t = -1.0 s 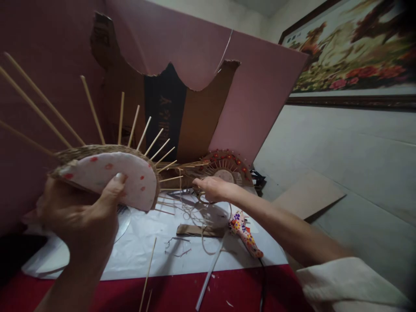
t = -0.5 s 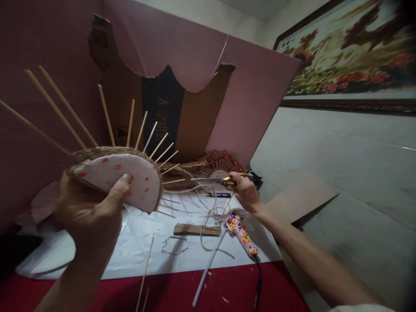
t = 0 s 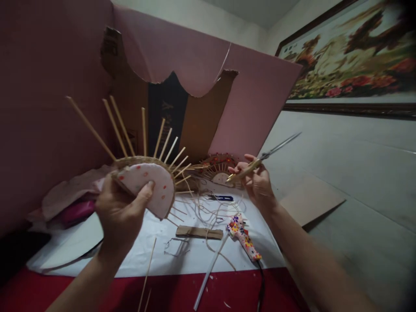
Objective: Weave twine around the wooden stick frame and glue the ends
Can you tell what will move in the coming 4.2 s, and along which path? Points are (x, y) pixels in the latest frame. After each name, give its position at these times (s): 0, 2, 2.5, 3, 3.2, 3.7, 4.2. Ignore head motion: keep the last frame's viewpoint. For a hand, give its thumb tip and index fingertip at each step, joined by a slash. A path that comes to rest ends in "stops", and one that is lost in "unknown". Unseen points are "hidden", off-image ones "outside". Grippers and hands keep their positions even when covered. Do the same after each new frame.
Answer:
semicircular craft frame with wooden sticks: (146, 183) (180, 208) (179, 206) (173, 207) (176, 215) (180, 224) (179, 229)
gold-handled scissors: (259, 161) hidden hidden (212, 225) (210, 202) (202, 202) (205, 198)
left hand: (154, 182)/(138, 178) (173, 209)/(168, 194) (175, 209)/(169, 196) (171, 202)/(163, 190) (176, 202)/(169, 191) (179, 207)/(175, 194) (180, 213)/(178, 200)

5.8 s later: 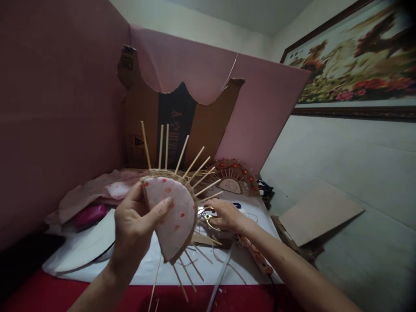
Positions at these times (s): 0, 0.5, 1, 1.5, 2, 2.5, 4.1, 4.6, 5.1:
semicircular craft frame with wooden sticks: (171, 212) (187, 226) (189, 230) (190, 236) (192, 234) (190, 233) hidden hidden hidden
floral hot glue gun: (252, 250) (252, 250) (252, 250) (252, 250) (252, 250) (252, 250) (252, 250) (265, 245) (317, 278)
long translucent glue stick: (221, 276) (221, 276) (221, 276) (221, 276) (221, 276) (221, 276) (221, 276) (221, 276) outside
left hand: (171, 197)/(163, 188) (189, 216)/(185, 203) (192, 222)/(194, 204) (194, 221)/(191, 200) (194, 224)/(192, 203) (193, 227)/(191, 201) unknown
right hand: (211, 220)/(203, 209) (229, 206)/(224, 199) (200, 216)/(190, 201) (202, 212)/(193, 194) (198, 212)/(186, 204) (200, 215)/(188, 211) (266, 218)/(266, 226) (259, 249)/(258, 241) (286, 267)/(276, 263)

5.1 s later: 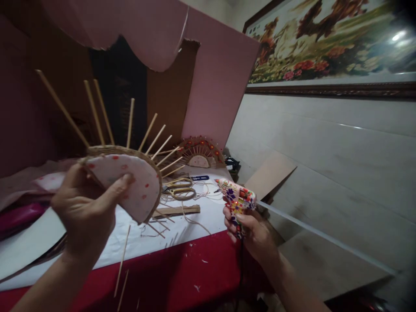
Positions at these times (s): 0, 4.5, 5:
floral hot glue gun: (237, 199) (197, 192) (194, 191)
long translucent glue stick: (325, 236) (246, 203) (244, 201)
right hand: (235, 212)/(229, 212) (187, 210)/(183, 201) (183, 203)/(183, 201)

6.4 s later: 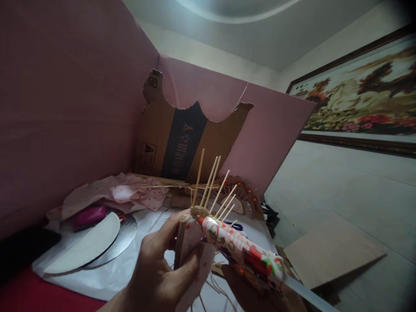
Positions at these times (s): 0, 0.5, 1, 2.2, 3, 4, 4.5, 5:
semicircular craft frame with wooden sticks: (194, 251) (195, 252) (195, 252) (199, 261) (199, 262) (199, 263) (199, 263) (192, 254)
floral hot glue gun: (243, 251) (243, 250) (244, 250) (238, 223) (241, 220) (244, 222) (244, 225) (246, 209)
long translucent glue stick: (311, 296) (310, 295) (311, 295) (330, 230) (330, 225) (336, 226) (334, 228) (362, 231)
left hand: (198, 245)/(203, 223) (198, 246)/(205, 220) (198, 246)/(203, 222) (202, 244)/(203, 224) (205, 244)/(204, 222) (205, 246)/(206, 224) (206, 246)/(206, 227) (198, 230)/(190, 217)
right hand: (228, 261)/(224, 255) (228, 263)/(226, 263) (226, 262)/(223, 261) (231, 250)/(241, 257) (235, 244)/(239, 254) (237, 246)/(241, 256) (238, 247)/(243, 263) (237, 226)/(240, 237)

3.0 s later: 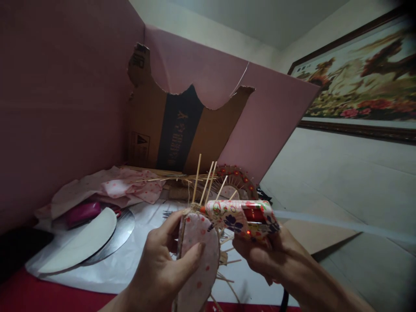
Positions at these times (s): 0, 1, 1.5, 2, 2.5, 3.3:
semicircular craft frame with wooden sticks: (198, 257) (198, 258) (197, 258) (193, 249) (171, 224) (190, 224)
floral hot glue gun: (242, 218) (244, 218) (244, 222) (245, 203) (252, 195) (241, 207)
long translucent glue stick: (341, 225) (344, 225) (343, 227) (367, 227) (368, 257) (372, 310)
left hand: (203, 240)/(202, 218) (204, 241)/(204, 219) (204, 242)/(204, 222) (196, 226)/(187, 211) (173, 198)/(168, 188) (302, 302)/(330, 268)
right hand: (236, 245)/(239, 252) (238, 245)/(240, 253) (239, 247)/(243, 260) (237, 222)/(239, 231) (242, 204)/(247, 223) (229, 221)/(230, 236)

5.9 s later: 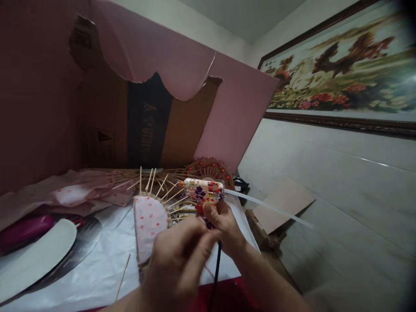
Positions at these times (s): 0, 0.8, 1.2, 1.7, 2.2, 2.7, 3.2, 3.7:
floral hot glue gun: (204, 193) (178, 194) (179, 200) (179, 201) (179, 203) (181, 207) (181, 207) (184, 209)
long translucent glue stick: (268, 206) (248, 214) (254, 221) (265, 227) (287, 234) (276, 234) (269, 255) (266, 251)
left hand: (213, 232)/(213, 248) (189, 204)/(188, 213) (191, 213)/(187, 220) (187, 217)/(187, 228) (188, 218)/(190, 230) (190, 221)/(192, 238) (186, 219)/(191, 239) (184, 221)/(194, 241)
right hand: (203, 200)/(196, 211) (235, 205)/(226, 189) (224, 207)/(222, 211) (224, 210)/(224, 218) (222, 216)/(223, 213) (223, 214)/(226, 222) (222, 228)/(224, 226) (229, 232)/(227, 231)

